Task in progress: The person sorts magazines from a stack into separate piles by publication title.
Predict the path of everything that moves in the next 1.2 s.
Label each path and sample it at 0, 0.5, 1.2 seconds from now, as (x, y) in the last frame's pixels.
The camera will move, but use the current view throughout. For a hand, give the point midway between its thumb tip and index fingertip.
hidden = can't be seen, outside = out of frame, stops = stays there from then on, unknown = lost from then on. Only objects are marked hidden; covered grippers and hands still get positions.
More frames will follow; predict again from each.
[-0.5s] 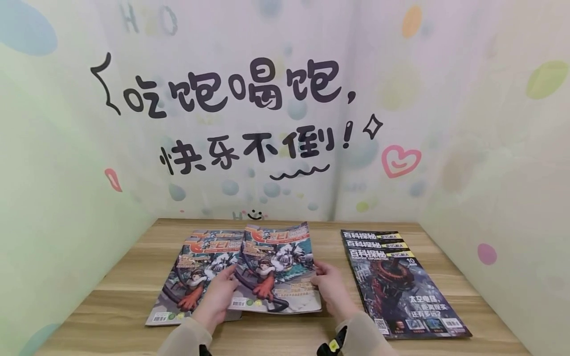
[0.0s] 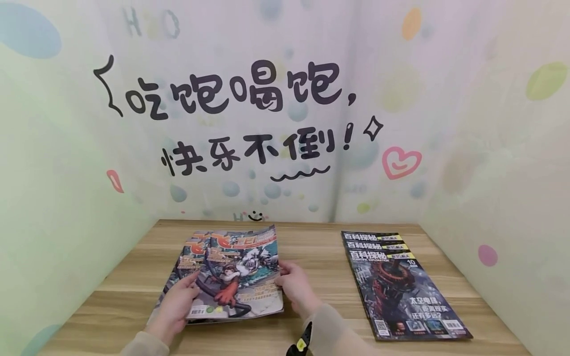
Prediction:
comic magazine with orange title: (238, 274) (211, 285) (202, 294)
left hand: (198, 279) (173, 289) unknown
right hand: (276, 271) (250, 280) (237, 289)

